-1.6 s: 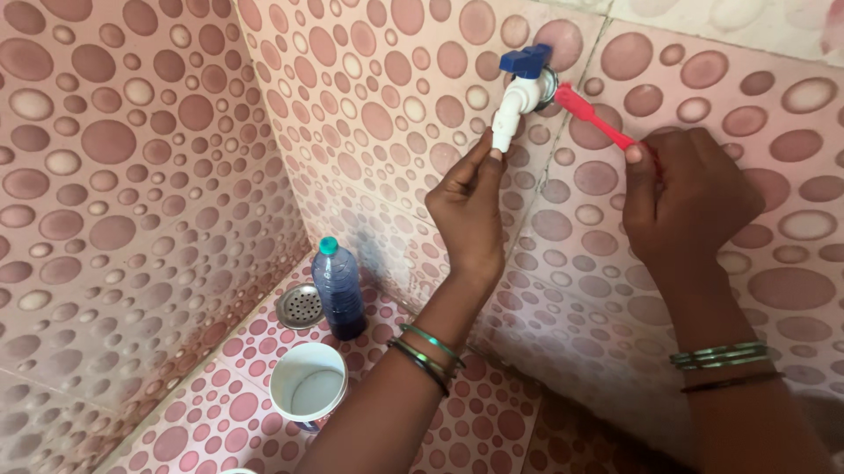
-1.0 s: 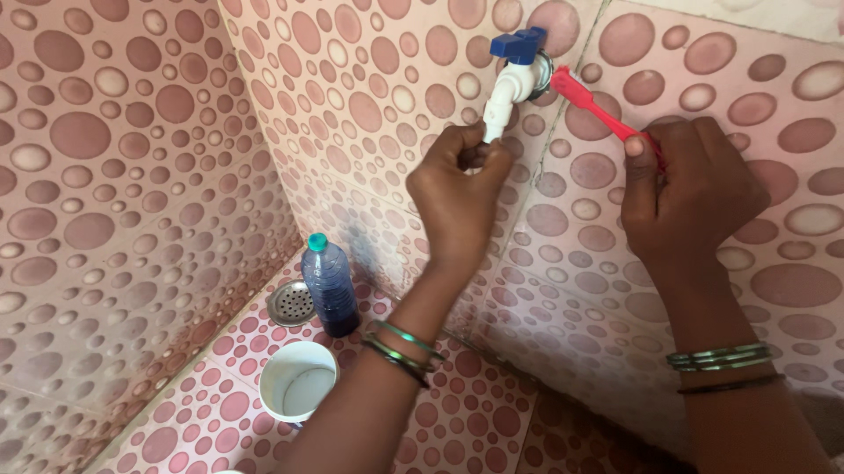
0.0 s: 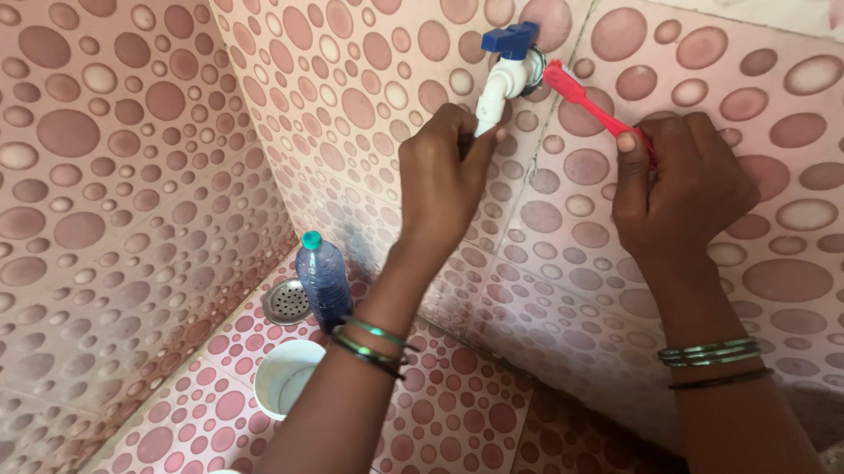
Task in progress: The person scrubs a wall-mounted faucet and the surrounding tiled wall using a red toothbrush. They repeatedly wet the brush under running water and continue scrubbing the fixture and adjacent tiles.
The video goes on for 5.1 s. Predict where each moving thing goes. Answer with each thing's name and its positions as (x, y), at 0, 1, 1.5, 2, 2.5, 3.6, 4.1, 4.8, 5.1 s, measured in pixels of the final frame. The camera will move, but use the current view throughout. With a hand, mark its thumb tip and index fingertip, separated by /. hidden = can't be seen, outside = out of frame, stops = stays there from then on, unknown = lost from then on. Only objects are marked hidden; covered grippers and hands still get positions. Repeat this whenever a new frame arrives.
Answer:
left hand: (488, 133)/(473, 139) (483, 144)/(479, 126) (483, 145)/(475, 140) (483, 150)/(478, 114) (490, 147)/(479, 113) (492, 136)/(491, 117) (493, 137)/(490, 120) (495, 138)/(495, 116) (490, 137)/(495, 110)

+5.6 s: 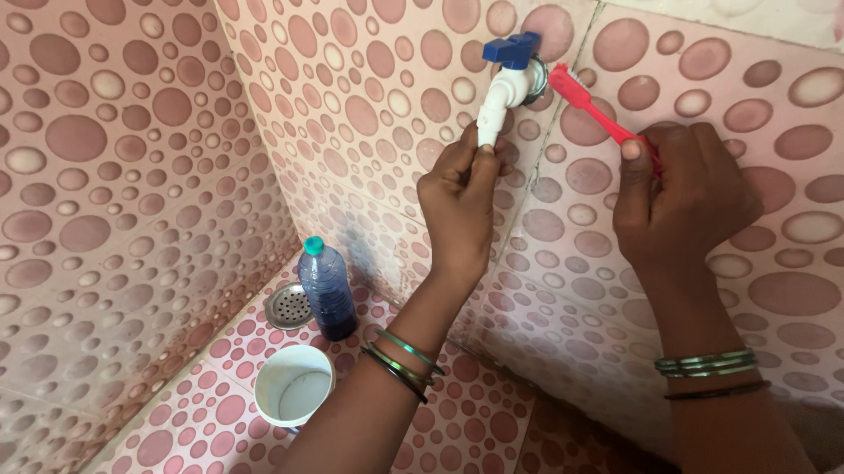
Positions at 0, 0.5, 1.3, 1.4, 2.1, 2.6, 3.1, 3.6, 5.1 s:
red toothbrush: (617, 133) (617, 134) (616, 130) (594, 130) (538, 144) (546, 156) (438, 169) (446, 152) (464, 80)
left hand: (492, 142)/(499, 118) (477, 132)/(501, 129) (484, 122)/(485, 93) (488, 127)/(483, 89) (490, 126)/(471, 123) (431, 145)/(428, 141) (449, 174)/(426, 155) (452, 159)/(449, 113) (424, 129)/(456, 74)
right hand: (633, 136)/(643, 155) (628, 137)/(640, 157) (625, 126)/(636, 162) (605, 131)/(621, 170) (564, 137)/(584, 170) (562, 164)/(576, 191) (450, 241)/(451, 179) (615, 62)/outside (604, 69)/(605, 2)

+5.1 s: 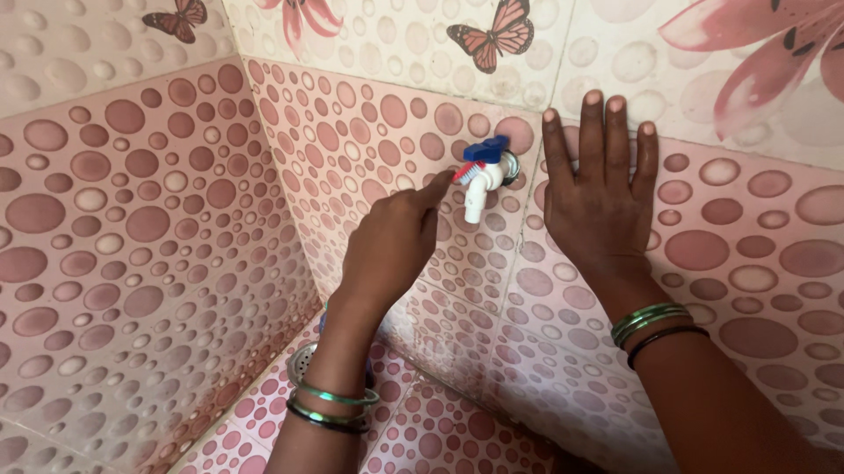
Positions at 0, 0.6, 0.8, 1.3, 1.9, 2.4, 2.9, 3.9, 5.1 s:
red toothbrush: (456, 176) (408, 179) (409, 191) (405, 207) (445, 203) (449, 204) (459, 197) (459, 196) (445, 240)
left hand: (429, 212)/(450, 172) (421, 184)/(439, 164) (426, 192)/(440, 167) (414, 205)/(421, 186) (468, 163)/(470, 170) (471, 162)/(475, 166) (473, 161)/(484, 163) (484, 164)/(488, 159) (463, 204)/(463, 213)

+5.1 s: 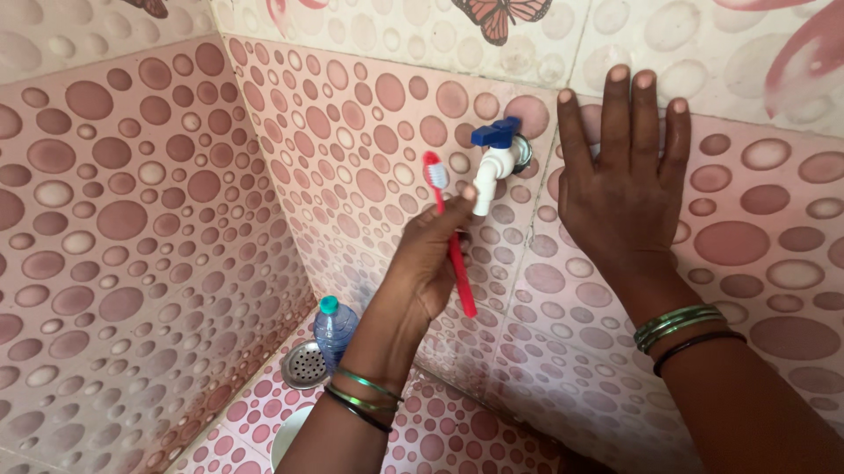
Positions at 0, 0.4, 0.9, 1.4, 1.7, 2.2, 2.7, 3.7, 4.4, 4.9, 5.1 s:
red toothbrush: (451, 237) (433, 222) (426, 257) (408, 290) (324, 357) (281, 399) (288, 390) (407, 291) (464, 176) (463, 178) (431, 224)
white Asian Paints tub: (287, 438) (287, 438) (287, 438) (287, 438) (287, 438) (303, 458) (337, 466) (650, 372) (649, 147) (676, 167) (670, 139)
left hand: (471, 197)/(471, 206) (475, 211)/(473, 205) (429, 212)/(457, 219) (406, 252)/(427, 268) (338, 324)/(342, 336) (304, 373)/(313, 380) (313, 349)/(327, 356) (436, 252)/(459, 236) (469, 191)/(475, 174) (466, 187)/(463, 173) (471, 177)/(470, 161)
right hand: (579, 151)/(570, 97) (578, 152)/(570, 96) (573, 172)/(573, 114) (425, 316)/(411, 306) (364, 385)/(345, 374) outside (371, 458)/(351, 445) (610, 237)/(597, 197) (572, 58)/(563, 41) (565, 74)/(564, 71) (526, 46)/(573, 43)

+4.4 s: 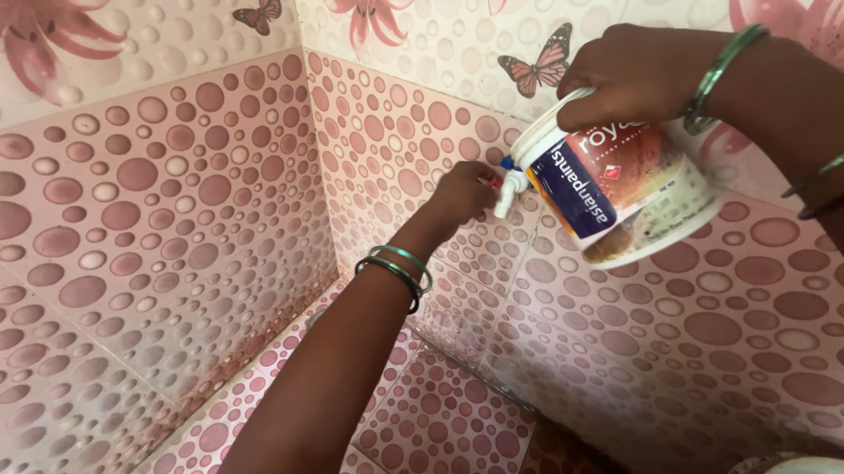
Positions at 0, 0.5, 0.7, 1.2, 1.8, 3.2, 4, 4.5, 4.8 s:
red toothbrush: (492, 186) (490, 187) (461, 220) (493, 171) (480, 210) (453, 221) (481, 182) (495, 160) (461, 172)
white Asian Paints tub: (616, 182) (626, 194) (620, 180) (637, 180) (652, 179) (665, 180) (678, 264) (660, 263) (656, 254)
left hand: (495, 197)/(500, 185) (493, 194)/(491, 183) (496, 187)/(496, 175) (492, 176)/(488, 177) (515, 190)/(511, 184) (479, 195)/(490, 181) (472, 190)/(493, 175) (484, 182)/(503, 155) (477, 176)/(504, 144)
right hand: (581, 118)/(576, 103) (575, 129)/(575, 124) (553, 111)/(582, 109) (569, 123)/(582, 89) (557, 147)/(586, 124) (586, 134)/(616, 107) (625, 256)/(632, 224) (629, 259)/(643, 231) (621, 240)/(642, 220)

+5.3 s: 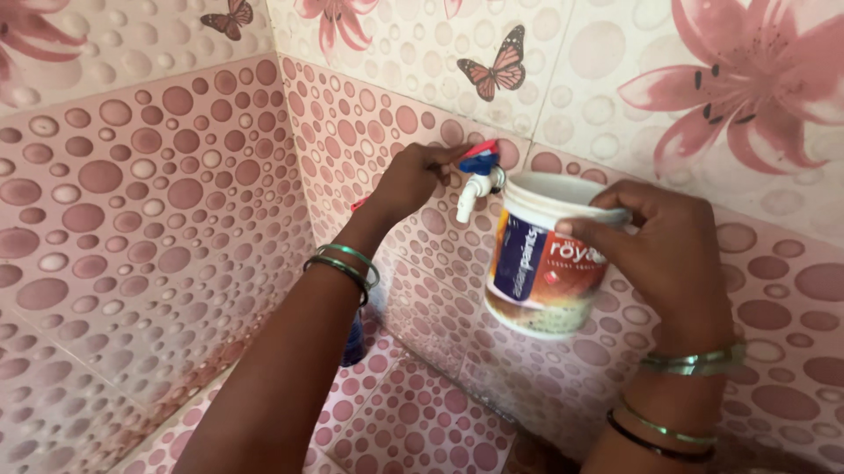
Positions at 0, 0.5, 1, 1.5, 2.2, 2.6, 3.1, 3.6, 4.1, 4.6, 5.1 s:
red toothbrush: (425, 172) (435, 165) (453, 147) (419, 140) (452, 156) (457, 158) (441, 157) (445, 167) (414, 181) (369, 190) (385, 176)
white Asian Paints tub: (550, 257) (551, 264) (556, 266) (556, 266) (558, 270) (549, 266) (540, 264) (535, 266) (541, 271) (532, 269) (537, 265)
left hand: (436, 175)/(470, 143) (431, 175)/(452, 156) (418, 171)/(451, 140) (454, 151)/(479, 138) (473, 168)/(459, 165) (472, 158)/(476, 146) (458, 148)/(471, 155) (456, 141)/(465, 155) (425, 176)/(424, 192) (405, 187)/(398, 193) (420, 169)/(421, 166)
right hand: (567, 229)/(590, 221) (572, 232)/(589, 229) (573, 235)/(588, 231) (574, 236)/(588, 232) (573, 238)/(587, 232) (573, 235)/(586, 230) (567, 236)/(578, 229) (559, 236)/(571, 228) stops

